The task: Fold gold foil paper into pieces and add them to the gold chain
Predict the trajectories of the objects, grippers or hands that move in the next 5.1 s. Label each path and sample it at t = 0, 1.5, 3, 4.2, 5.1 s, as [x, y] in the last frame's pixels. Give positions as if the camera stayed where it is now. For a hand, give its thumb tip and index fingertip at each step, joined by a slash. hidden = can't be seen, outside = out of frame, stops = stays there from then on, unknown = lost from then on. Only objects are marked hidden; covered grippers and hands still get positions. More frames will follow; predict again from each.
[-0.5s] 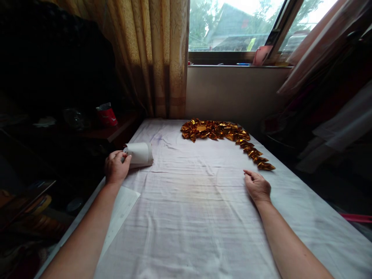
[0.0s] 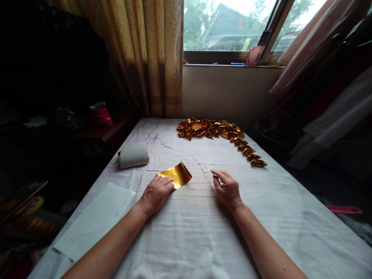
gold foil sheet with white back: [176, 175] [180, 190] stops
left hand: [172, 187]/[176, 186] [174, 190]/[179, 188] [180, 187]/[179, 185] [179, 182]/[177, 183] [177, 180]/[177, 180]
right hand: [216, 177]/[211, 171] [198, 198]/[190, 195] [194, 185]/[193, 184] [190, 177]/[190, 175] [190, 181]/[189, 186]

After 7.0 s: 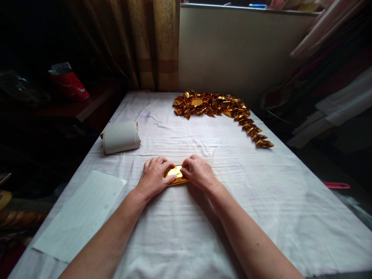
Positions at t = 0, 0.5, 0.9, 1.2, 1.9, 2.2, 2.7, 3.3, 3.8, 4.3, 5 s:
left hand: [174, 176]/[174, 169] [176, 181]/[175, 170] [176, 184]/[175, 171] [175, 184]/[174, 170] [163, 188]/[172, 170] [185, 180]/[174, 169] [178, 185]/[174, 170] [161, 185]/[168, 169] [169, 183]/[170, 170] [167, 176]/[168, 163] [174, 177]/[173, 177]
right hand: [183, 168]/[183, 169] [181, 180]/[184, 173] [180, 184]/[184, 173] [183, 185]/[184, 172] [190, 185]/[185, 171] [189, 185]/[185, 172] [190, 185]/[185, 171] [190, 185]/[185, 172] [182, 188]/[176, 174] [184, 194]/[182, 174] [184, 178]/[183, 174]

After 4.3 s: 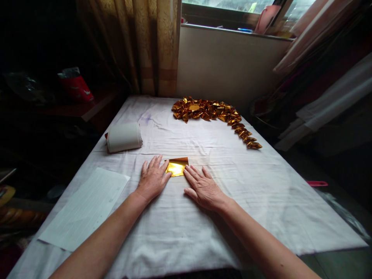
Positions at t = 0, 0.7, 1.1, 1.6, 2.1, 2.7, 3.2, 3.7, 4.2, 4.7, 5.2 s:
left hand: [168, 173]/[168, 162] [175, 173]/[173, 174] [171, 169]/[169, 171] [169, 166]/[164, 172] [168, 167]/[163, 170] [184, 184]/[184, 170] [177, 185]/[178, 171] [172, 186]/[173, 171] [171, 186]/[172, 171] [172, 186]/[172, 171] [181, 182]/[183, 170]
right hand: [183, 190]/[182, 171] [183, 174]/[182, 171] [187, 168]/[186, 170] [188, 165]/[189, 169] [187, 166]/[190, 169] [187, 166]/[190, 170] [188, 165]/[187, 164] [176, 167]/[185, 166] [195, 165]/[191, 162] [177, 182]/[176, 167] [184, 181]/[183, 166]

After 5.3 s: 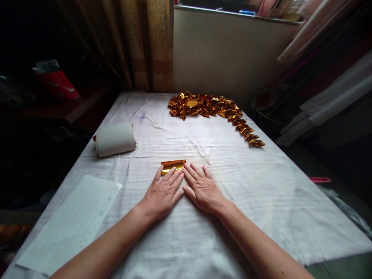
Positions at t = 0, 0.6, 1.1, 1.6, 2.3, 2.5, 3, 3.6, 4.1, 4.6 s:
gold foil sheet with white back: [173, 167] [173, 167] [173, 168] [174, 169] [173, 168] [172, 169] [173, 161] [170, 158] [174, 165] [177, 175]
left hand: [184, 191]/[185, 176] [162, 188]/[167, 177] [156, 178]/[157, 174] [165, 174]/[162, 171] [166, 173]/[163, 171] [163, 171]/[160, 164] [170, 177]/[171, 168] [162, 169]/[163, 169] [162, 173]/[167, 171] [168, 187]/[172, 185]
right hand: [182, 187]/[181, 170] [182, 187]/[181, 170] [182, 184]/[181, 169] [184, 182]/[181, 171] [188, 175]/[185, 168] [186, 171]/[183, 174] [187, 164]/[183, 165] [172, 173]/[167, 166] [188, 169]/[183, 167] [187, 183]/[185, 184]

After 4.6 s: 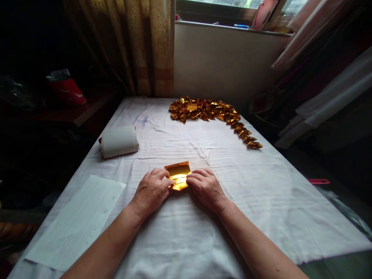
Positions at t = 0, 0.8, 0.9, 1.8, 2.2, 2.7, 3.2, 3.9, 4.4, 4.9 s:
left hand: [170, 186]/[173, 184] [171, 182]/[172, 176] [170, 181]/[172, 175] [185, 197]/[185, 182] [178, 197]/[181, 184] [172, 198]/[175, 185] [171, 195]/[174, 186] [172, 182]/[171, 180] [170, 183]/[171, 177] [170, 183]/[173, 175]
right hand: [188, 182]/[186, 183] [188, 175]/[192, 179] [188, 175]/[192, 178] [189, 176]/[188, 176] [189, 177]/[190, 179] [180, 185]/[175, 178] [191, 191]/[188, 174] [186, 181]/[188, 175] [186, 181]/[187, 172] [189, 180]/[189, 174]

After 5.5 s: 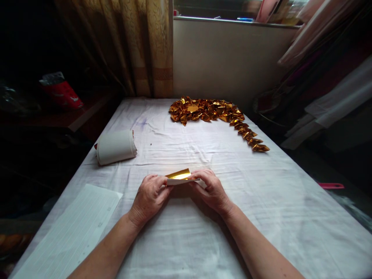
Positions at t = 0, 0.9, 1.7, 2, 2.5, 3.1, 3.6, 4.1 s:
gold foil sheet with white back: [180, 177] [180, 179] [177, 179] [176, 179] [175, 178] [173, 174] stops
left hand: [169, 186]/[171, 186] [182, 201]/[183, 182] [176, 197]/[178, 180] [175, 196]/[177, 184] [166, 180]/[170, 174] [180, 196]/[181, 179] [182, 199]/[182, 181] [182, 198]/[182, 180]
right hand: [192, 182]/[190, 180] [192, 174]/[193, 158] [187, 187]/[181, 183] [185, 190]/[179, 183] [184, 176]/[183, 179] [182, 173]/[183, 176] [184, 171]/[184, 174] [183, 170]/[186, 173]

